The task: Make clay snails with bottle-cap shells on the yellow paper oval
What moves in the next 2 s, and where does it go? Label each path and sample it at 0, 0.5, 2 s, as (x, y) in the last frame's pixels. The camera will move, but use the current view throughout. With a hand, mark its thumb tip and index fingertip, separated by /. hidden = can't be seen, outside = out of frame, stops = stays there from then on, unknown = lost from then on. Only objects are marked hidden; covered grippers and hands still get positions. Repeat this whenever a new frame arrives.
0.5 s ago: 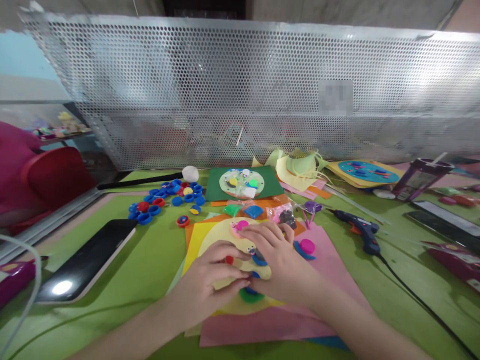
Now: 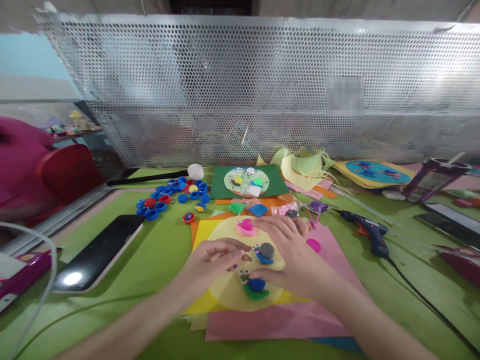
right hand: (252, 268)/(252, 227) (314, 206)/(318, 212) (314, 230)/(318, 226)

